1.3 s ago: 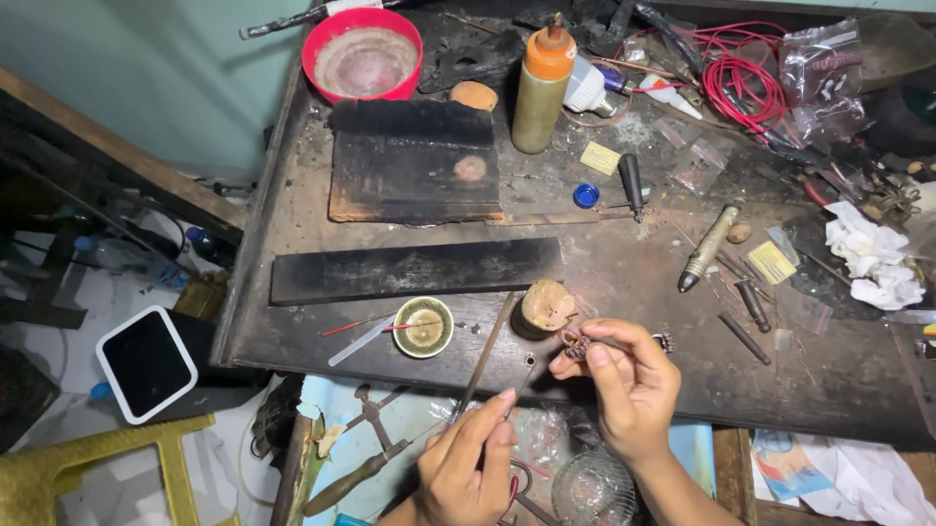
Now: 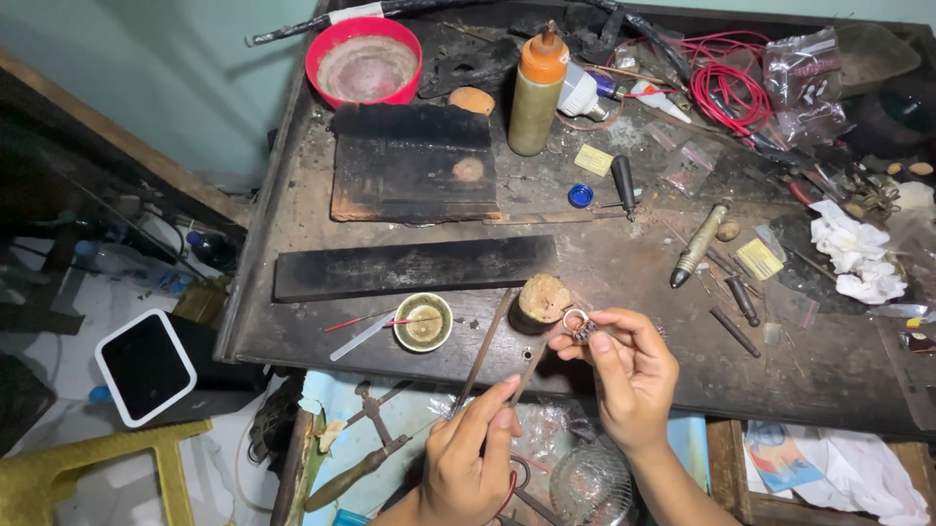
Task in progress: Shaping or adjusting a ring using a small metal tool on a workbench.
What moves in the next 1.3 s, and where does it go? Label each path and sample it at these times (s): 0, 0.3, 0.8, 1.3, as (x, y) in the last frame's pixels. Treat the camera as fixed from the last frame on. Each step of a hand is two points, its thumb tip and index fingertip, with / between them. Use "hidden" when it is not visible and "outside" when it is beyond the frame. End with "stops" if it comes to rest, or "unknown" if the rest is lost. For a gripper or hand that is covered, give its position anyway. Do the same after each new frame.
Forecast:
thin metal needle file: (528, 373) (530, 372) (530, 373) (522, 345)
left hand: (502, 415)/(512, 379) (502, 414)/(517, 380) (500, 415)/(516, 380) (506, 384)/(508, 352)
right hand: (596, 338)/(590, 322) (593, 341)/(588, 329) (580, 352)/(577, 330) (579, 330)/(591, 319)

